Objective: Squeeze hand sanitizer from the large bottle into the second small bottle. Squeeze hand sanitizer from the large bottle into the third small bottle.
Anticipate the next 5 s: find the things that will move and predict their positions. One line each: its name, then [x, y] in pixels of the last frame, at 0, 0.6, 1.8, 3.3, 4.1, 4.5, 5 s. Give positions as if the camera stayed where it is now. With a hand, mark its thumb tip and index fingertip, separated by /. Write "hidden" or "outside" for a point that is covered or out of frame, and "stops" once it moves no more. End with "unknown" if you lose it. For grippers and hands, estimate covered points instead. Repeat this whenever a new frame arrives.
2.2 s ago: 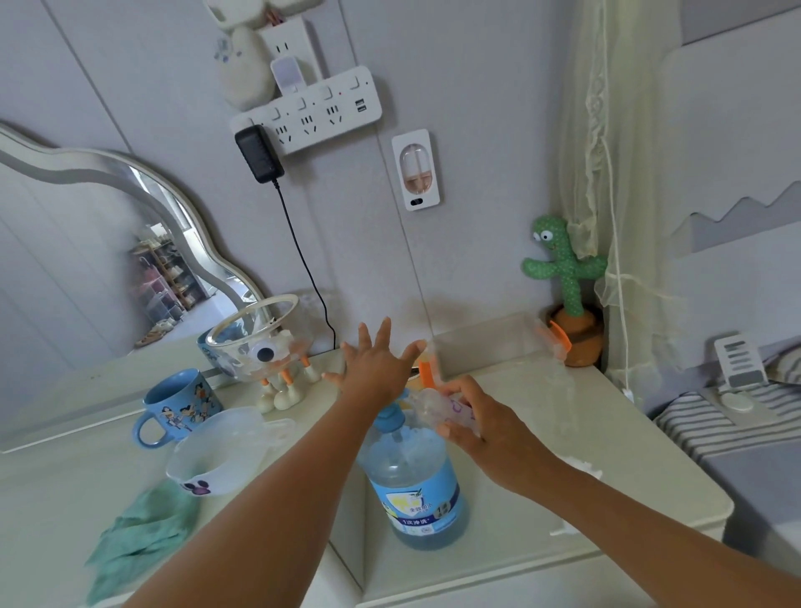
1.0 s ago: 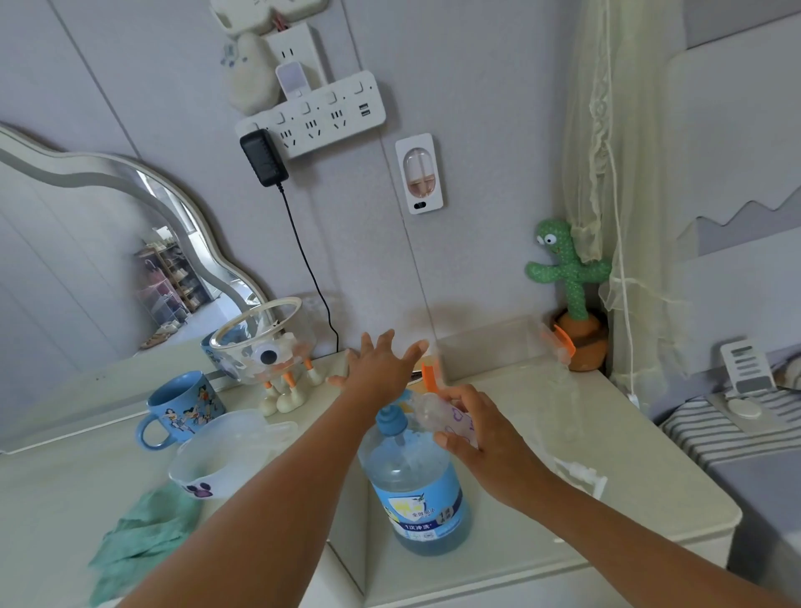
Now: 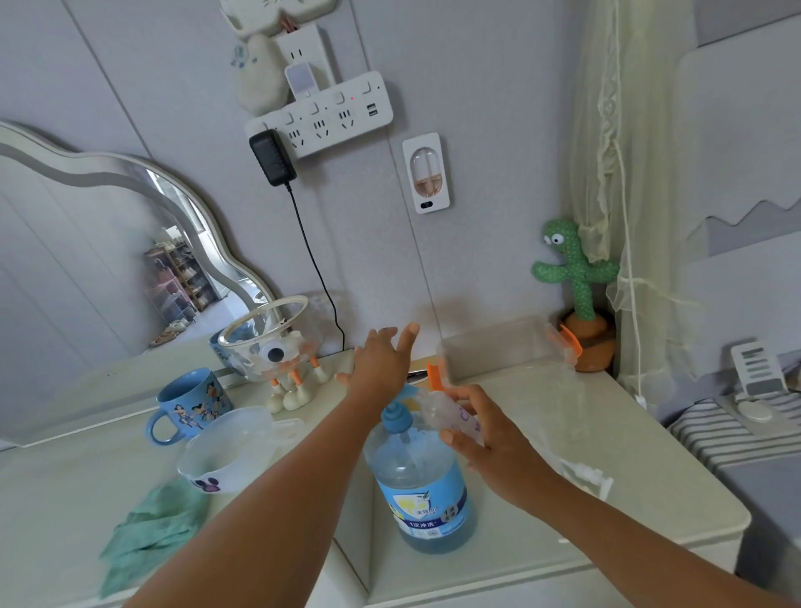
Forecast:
small clear bottle with purple print: [452, 416] [464, 410] [563, 446] [517, 449] [518, 423] [519, 422] [520, 428]
left hand: [415, 320]/[396, 327] [404, 313]/[401, 356] [569, 439]/[548, 434] [529, 439]/[502, 424] [525, 415]/[502, 395] [524, 419]/[498, 394] [492, 432]/[455, 427]
right hand: [439, 424]/[442, 389] [452, 409]/[452, 381] [551, 468]/[557, 407] [600, 447]/[602, 442] [592, 450]/[600, 449] stops

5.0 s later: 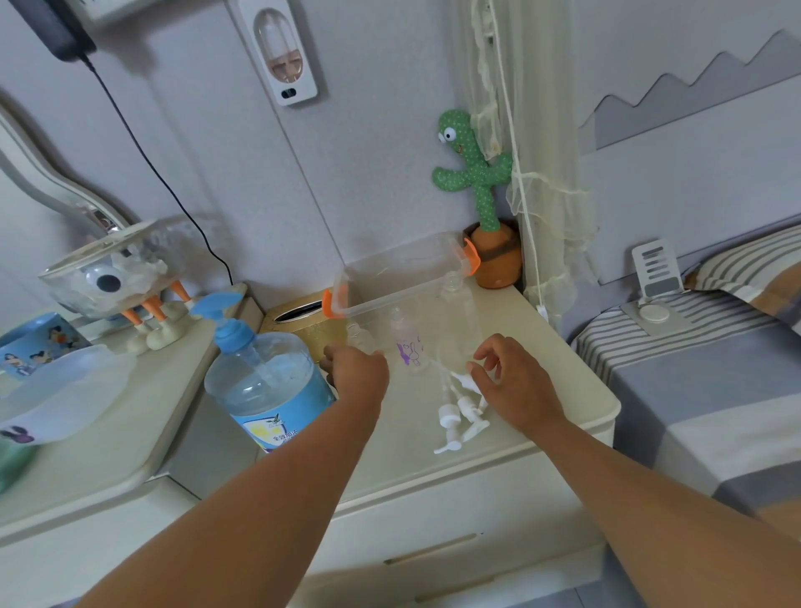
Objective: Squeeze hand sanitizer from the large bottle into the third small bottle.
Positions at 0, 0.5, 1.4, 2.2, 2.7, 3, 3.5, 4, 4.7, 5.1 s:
small clear bottle with brown print: [362, 342] [362, 338] [366, 360] [313, 362] [288, 336] [279, 317] [281, 304] [280, 295] [281, 302] [285, 306]
left hand: [376, 352]/[341, 351] [368, 348]/[350, 338] [392, 350]/[365, 359] [215, 313]/[225, 336] [204, 307]/[200, 283] [210, 307]/[207, 286] [188, 252]/[198, 266] [244, 258]/[248, 265] [260, 256]/[254, 276] [265, 263]/[261, 279]
right hand: [472, 364]/[482, 360] [472, 363]/[481, 358] [413, 412]/[430, 356] [322, 392]/[328, 359] [299, 361]/[306, 325] [293, 340]/[297, 305] [299, 327]/[295, 288] [297, 313]/[289, 279] [286, 319]/[283, 282] [284, 319]/[290, 286]

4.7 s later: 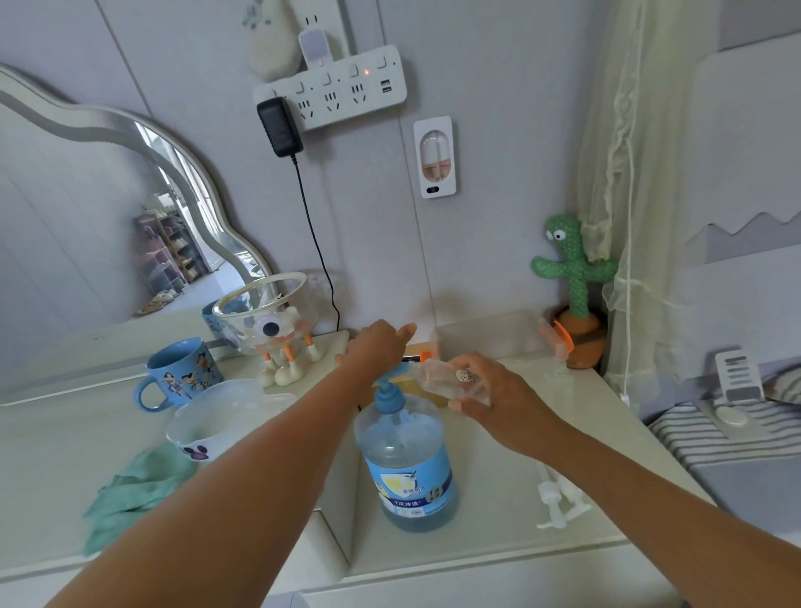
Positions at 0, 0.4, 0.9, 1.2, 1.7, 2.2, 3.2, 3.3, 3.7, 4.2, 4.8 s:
small clear bottle with brown print: [451, 381] [450, 384] [452, 376] [452, 378] [449, 388] [447, 392] [449, 397] [448, 393] [447, 389] [447, 388] [449, 396]
left hand: [406, 327]/[389, 339] [404, 331]/[389, 340] [416, 323]/[392, 339] [386, 347]/[393, 325] [415, 331]/[397, 347] [399, 339]/[394, 342] [422, 338]/[402, 317] [422, 337]/[405, 319] [421, 329]/[398, 311] [422, 326]/[395, 307] [426, 336]/[410, 327]
right hand: [449, 394]/[445, 361] [446, 394]/[447, 364] [445, 382]/[445, 354] [445, 382]/[445, 356] [438, 401]/[445, 363] [440, 401]/[443, 366] [441, 409]/[443, 368] [440, 403]/[445, 365] [435, 399]/[444, 360] [438, 398]/[444, 358] [440, 407]/[445, 369]

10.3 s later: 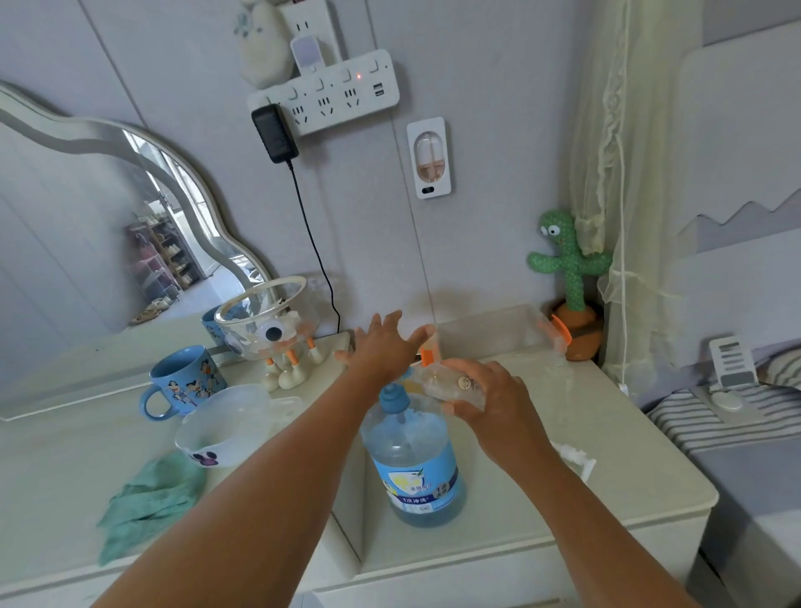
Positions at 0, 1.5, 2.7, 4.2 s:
left hand: [430, 326]/[397, 310] [432, 329]/[407, 328] [427, 320]/[397, 316] [432, 326]/[404, 322]

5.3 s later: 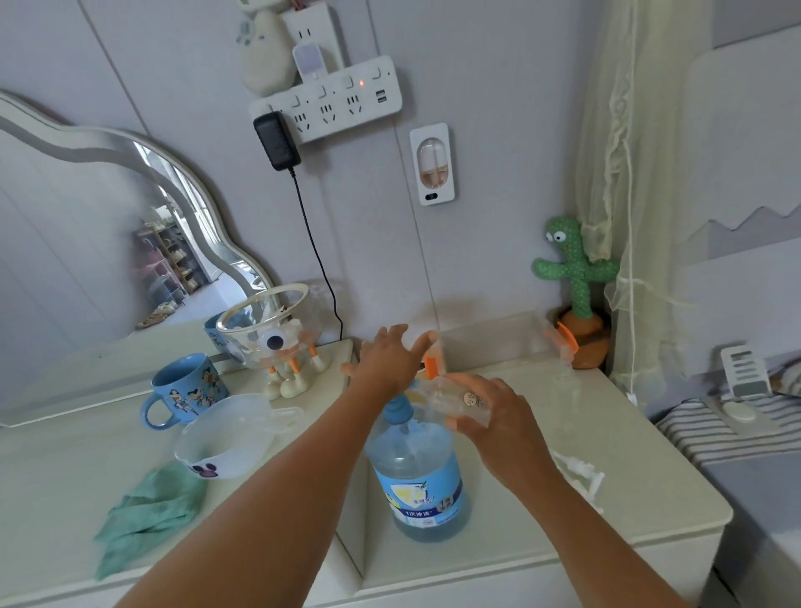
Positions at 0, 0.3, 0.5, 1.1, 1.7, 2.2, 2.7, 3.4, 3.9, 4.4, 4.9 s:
left hand: [434, 331]/[405, 325] [427, 332]/[398, 330] [405, 342]/[403, 320] [429, 332]/[398, 331] [429, 339]/[403, 337] [430, 330]/[400, 330] [430, 339]/[408, 336] [430, 332]/[408, 330] [432, 331]/[403, 325] [429, 339]/[409, 334] [432, 331]/[404, 330]

